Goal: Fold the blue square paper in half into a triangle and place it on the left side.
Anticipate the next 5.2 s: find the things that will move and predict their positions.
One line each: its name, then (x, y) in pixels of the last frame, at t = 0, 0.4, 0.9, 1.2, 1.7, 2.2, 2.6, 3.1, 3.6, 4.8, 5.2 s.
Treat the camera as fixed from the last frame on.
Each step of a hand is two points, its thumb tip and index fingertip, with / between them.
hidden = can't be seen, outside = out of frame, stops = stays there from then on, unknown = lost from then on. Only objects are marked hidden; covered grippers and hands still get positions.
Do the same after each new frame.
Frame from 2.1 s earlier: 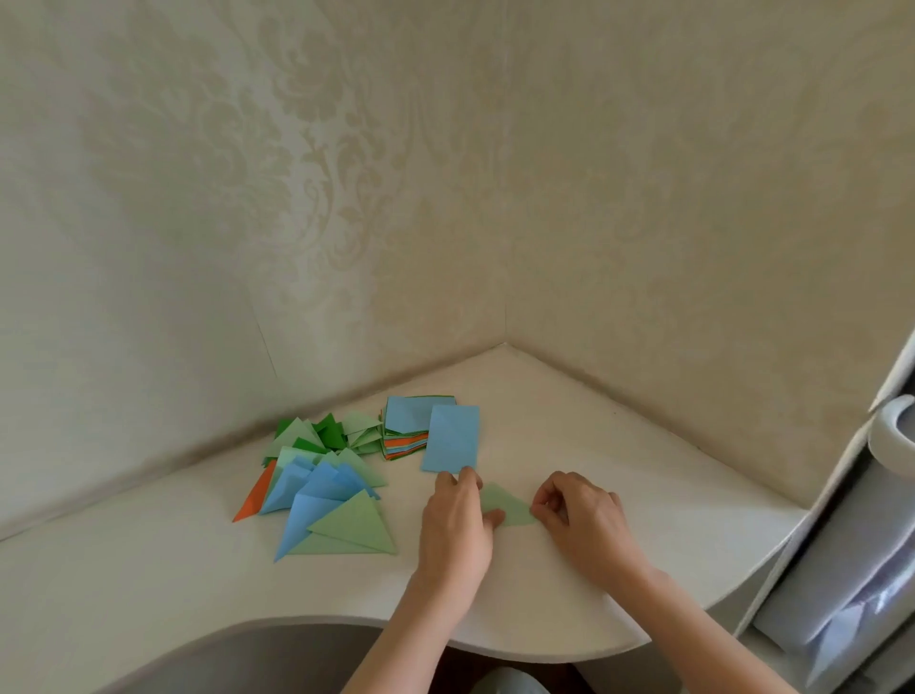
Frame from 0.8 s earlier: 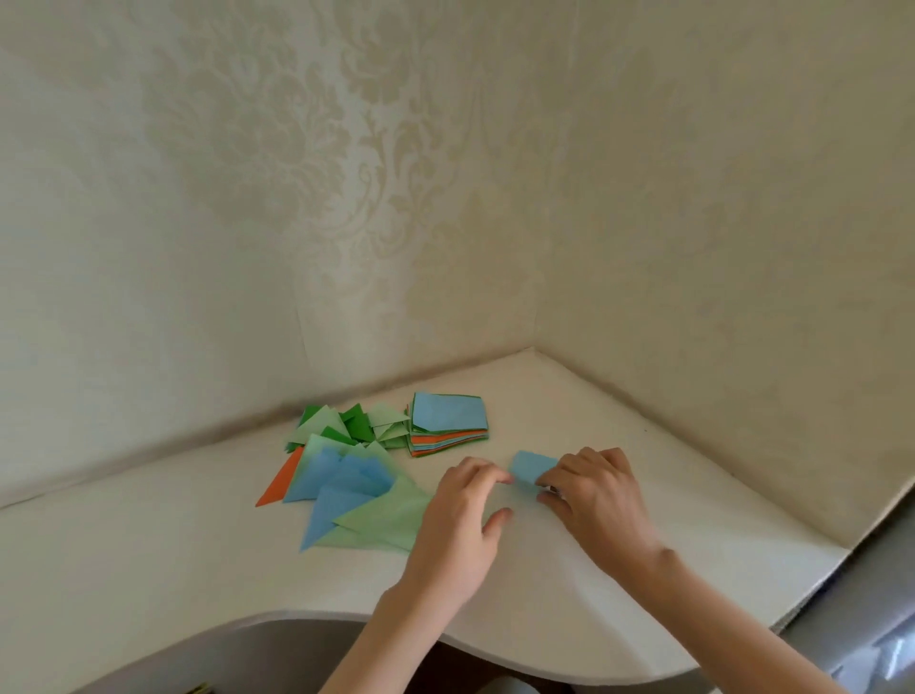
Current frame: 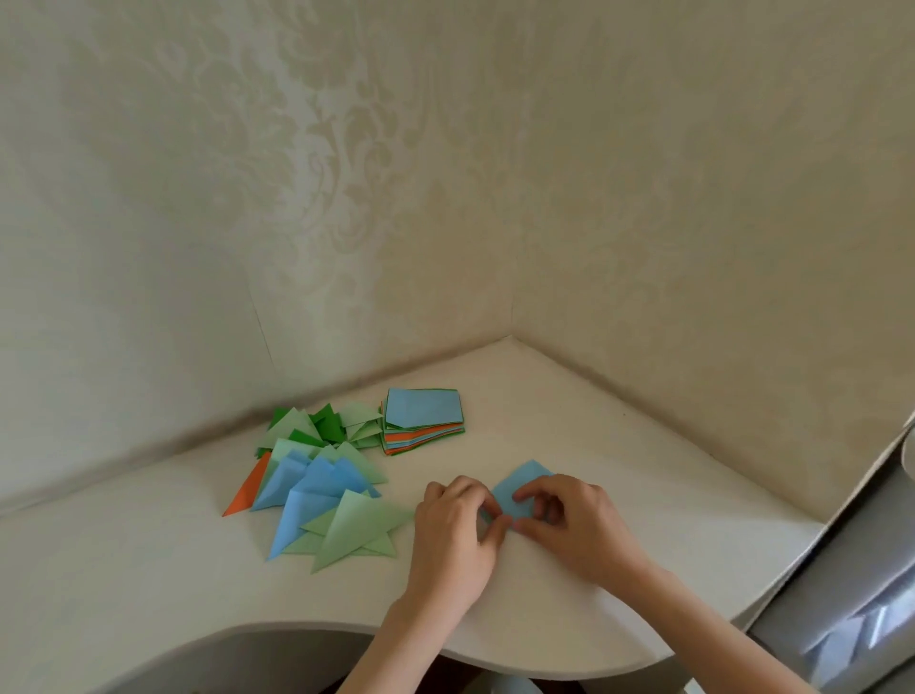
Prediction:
blue paper: (519, 491) (514, 497) (508, 500) (518, 491) (524, 501) (523, 496) (524, 502) (517, 507) (502, 503) (505, 509) (429, 485)
left hand: (509, 514)/(497, 515) (501, 514)/(501, 507) (473, 523)/(499, 493) (502, 538)/(515, 494) (508, 508)/(514, 503) (512, 500)/(504, 478) (489, 500)/(504, 500) (528, 525)/(511, 520) (497, 503)/(478, 510) (499, 504)/(483, 475) (411, 476)/(405, 466)
right hand: (511, 520)/(515, 498) (531, 528)/(526, 502) (514, 506)/(517, 515) (525, 492)/(526, 504) (533, 538)/(539, 529) (525, 519)/(544, 510) (537, 522)/(532, 479) (535, 512)/(524, 501) (504, 503)/(524, 512) (531, 516)/(530, 498) (505, 475)/(500, 466)

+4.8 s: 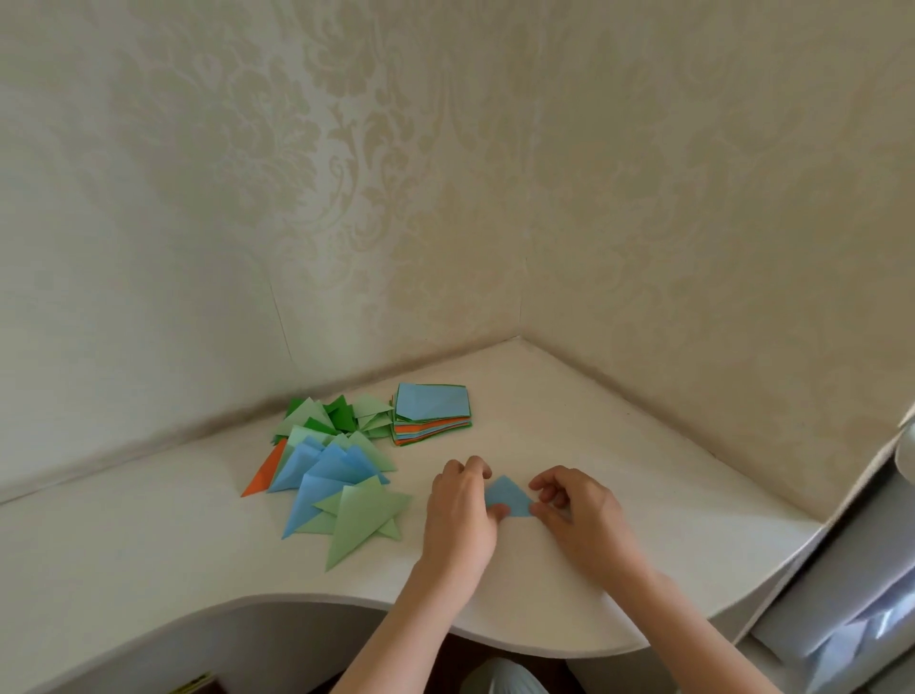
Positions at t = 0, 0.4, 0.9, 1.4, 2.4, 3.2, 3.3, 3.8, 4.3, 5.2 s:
blue paper: (508, 498) (436, 471) (389, 487) (387, 485) (376, 491) stops
blue paper: (432, 401) (432, 401) (423, 398) (426, 404) (521, 469) (512, 474) (508, 475) (511, 485) (510, 481) (522, 490)
left hand: (503, 493)/(487, 466) (419, 463)/(413, 453) (373, 487)/(368, 472) (368, 485)/(369, 467) (513, 496)/(506, 491) (479, 511)/(505, 471) (476, 512)/(502, 470) (497, 493)/(501, 490) (508, 492)/(497, 467) (515, 496)/(502, 491)
right hand: (533, 507)/(532, 489) (509, 466)/(504, 457) (422, 420)/(430, 408) (441, 418)/(439, 431) (521, 503)/(523, 501) (505, 502)/(512, 500) (508, 501)/(512, 505) (534, 508)/(531, 506) (513, 505)/(536, 504) (547, 498)/(526, 459)

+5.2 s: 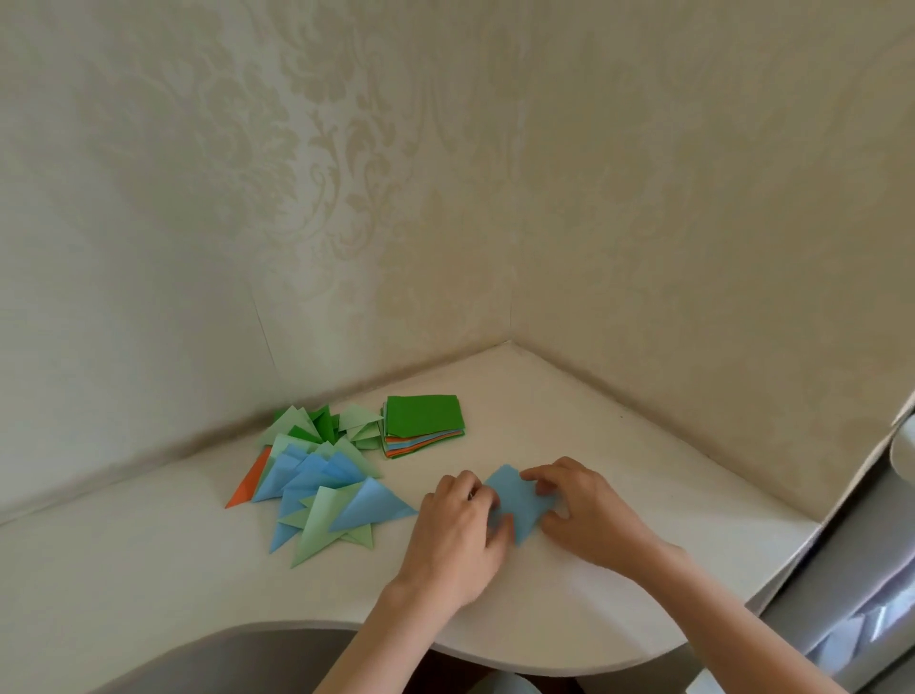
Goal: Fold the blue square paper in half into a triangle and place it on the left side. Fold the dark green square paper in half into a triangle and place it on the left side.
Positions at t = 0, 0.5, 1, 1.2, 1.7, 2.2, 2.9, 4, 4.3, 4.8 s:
blue paper: (518, 501) (500, 503) (495, 493) (490, 499) (491, 500) (493, 498) (360, 501) stops
dark green paper: (425, 415) (425, 415) (425, 415) (425, 415) (425, 415) (425, 415) (409, 411) (502, 470) stops
left hand: (511, 508)/(497, 502) (480, 518)/(479, 517) (489, 515)/(467, 509) (474, 504)/(461, 487) (448, 500)/(466, 484) (483, 495)/(468, 468) (341, 494)/(341, 475) (486, 504)/(486, 493) (492, 500)/(486, 501) (491, 506)/(491, 494)
right hand: (543, 507)/(521, 468) (517, 505)/(517, 502) (493, 497)/(517, 503) (499, 503)/(515, 485) (530, 506)/(525, 496) (528, 496)/(523, 486) (393, 437)/(408, 411) (500, 508)/(499, 510) (497, 500)/(501, 505) (497, 508)/(496, 488)

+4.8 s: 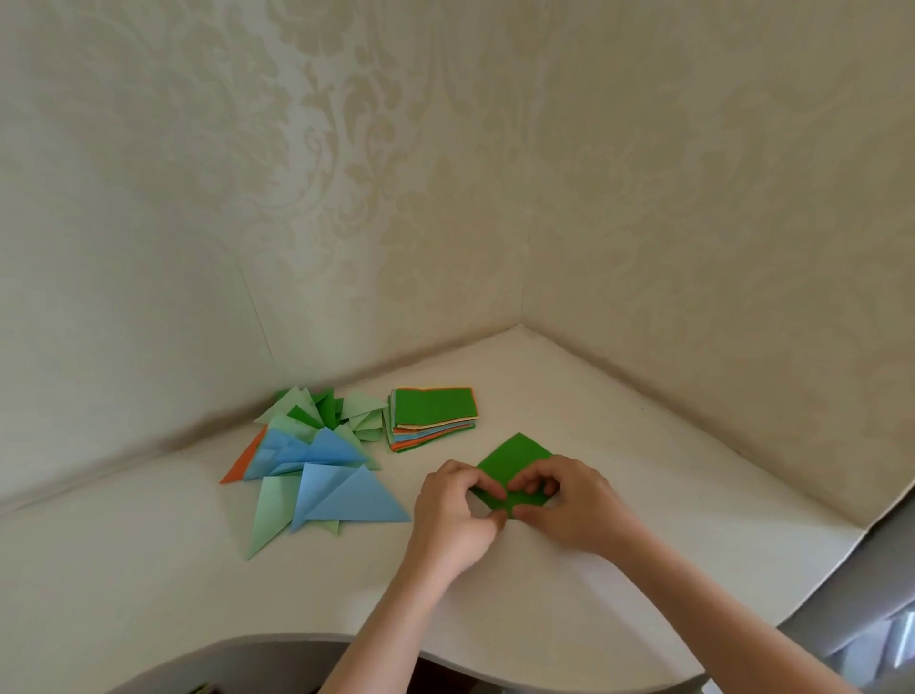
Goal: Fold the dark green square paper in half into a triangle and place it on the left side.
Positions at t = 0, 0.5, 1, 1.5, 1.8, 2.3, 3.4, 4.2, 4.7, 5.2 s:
dark green paper: (513, 469) (513, 474) (509, 492) (508, 488) (510, 491) (513, 494) (490, 516) (487, 513) (490, 514) (501, 513)
left hand: (504, 506)/(505, 494) (475, 518)/(503, 484) (495, 513)/(501, 514) (516, 503)/(506, 492) (499, 506)/(502, 494) (466, 505)/(494, 512) (471, 526)/(455, 522) (458, 515)/(448, 511) (444, 512)/(456, 504) (491, 506)/(483, 476)
right hand: (511, 509)/(510, 487) (513, 509)/(518, 512) (535, 516)/(537, 510) (519, 512)/(537, 520) (519, 516)/(528, 484) (531, 520)/(523, 451) (517, 519)/(518, 514) (507, 512)/(526, 495) (532, 512)/(531, 510) (531, 511)/(530, 507)

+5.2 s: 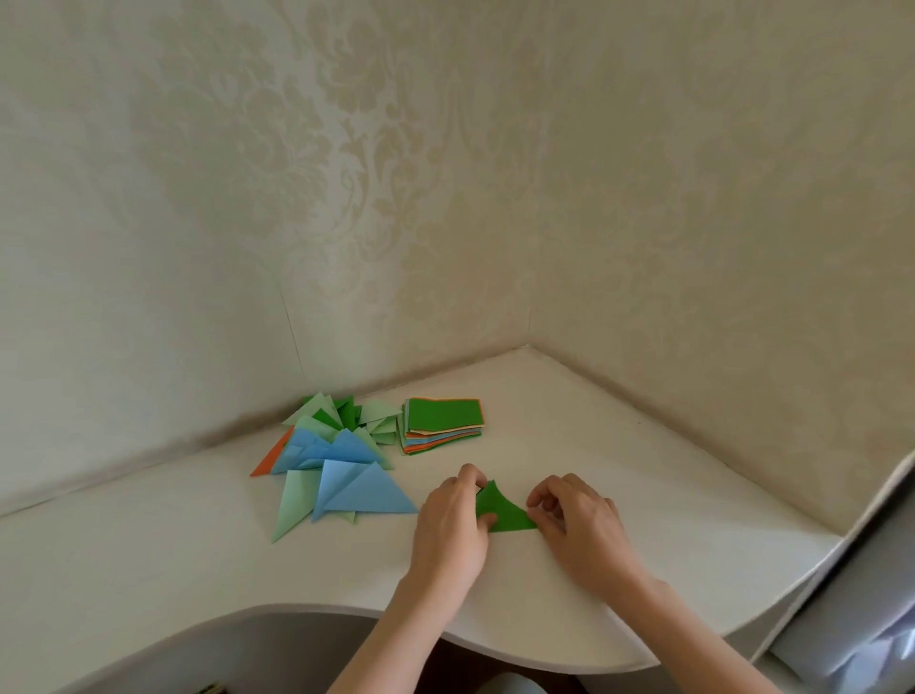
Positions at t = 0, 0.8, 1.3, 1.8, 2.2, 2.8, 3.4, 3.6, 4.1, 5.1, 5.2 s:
dark green paper: (502, 509) (383, 493) (395, 491) (374, 491) stops
dark green paper: (445, 414) (432, 413) (437, 430) (506, 485) (519, 485) (517, 483) (514, 485) (506, 485) (526, 497) (533, 498) (534, 499)
left hand: (492, 503)/(486, 476) (364, 495)/(365, 471) (376, 495)/(380, 467) (496, 506)/(493, 485) (506, 511)/(504, 509) (506, 498)/(503, 486) (475, 501)/(503, 480) (469, 512)/(496, 479) (508, 506)/(515, 507) (505, 503)/(504, 486) (505, 502)/(510, 494)
right hand: (530, 510)/(529, 506) (439, 428)/(436, 411) (460, 443)/(455, 444) (519, 489)/(517, 495) (528, 516)/(518, 504) (505, 501)/(519, 487) (501, 491)/(510, 490) (512, 485)/(515, 495) (537, 520)/(532, 517) (539, 517)/(533, 473) (546, 520)/(535, 473)

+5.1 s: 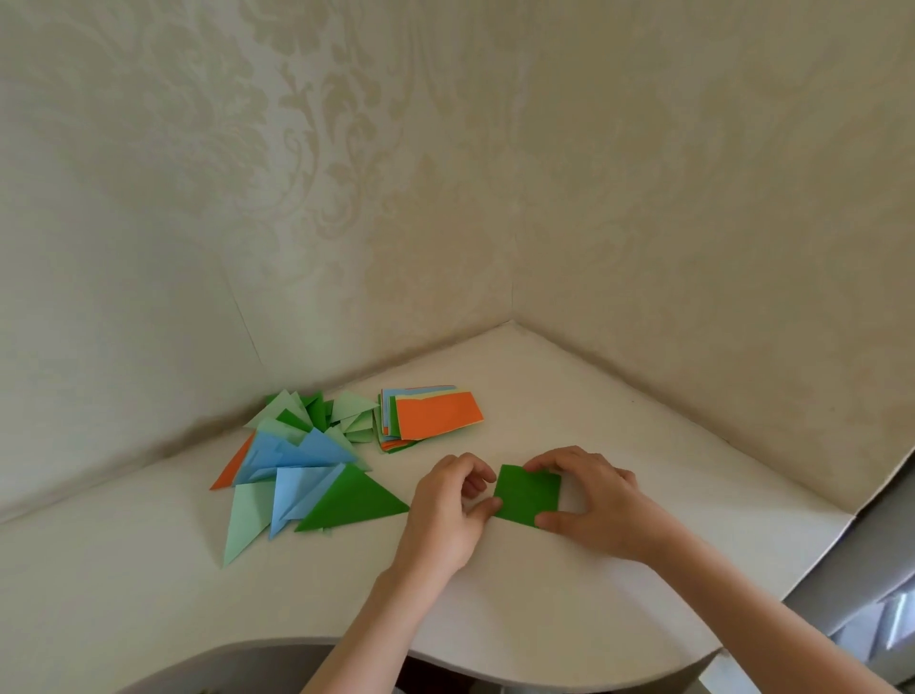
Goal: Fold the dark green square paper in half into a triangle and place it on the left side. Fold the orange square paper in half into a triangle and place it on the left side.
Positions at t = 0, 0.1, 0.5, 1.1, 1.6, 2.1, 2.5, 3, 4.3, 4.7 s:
dark green paper: (526, 495) (527, 496) (522, 503) (497, 513) (489, 502) (486, 506) (487, 508) (493, 507) (363, 524) (329, 527)
orange paper: (437, 415) (437, 415) (437, 415) (437, 415) (437, 415) (437, 415) (437, 415) (437, 415) (425, 425) (455, 460)
left hand: (495, 501)/(494, 483) (495, 500)/(501, 491) (512, 490)/(497, 494) (480, 537)/(482, 530) (487, 507)/(466, 516) (476, 499)/(463, 490) (448, 506)/(460, 501) (500, 498)/(478, 468) (350, 524)/(351, 496) (439, 499)/(435, 470)
right hand: (533, 514)/(525, 467) (541, 518)/(526, 467) (567, 500)/(523, 469) (508, 518)/(510, 508) (490, 504)/(514, 512) (497, 515)/(524, 495) (515, 521)/(528, 502) (513, 521)/(529, 507) (440, 441)/(437, 438) (466, 466)/(469, 467)

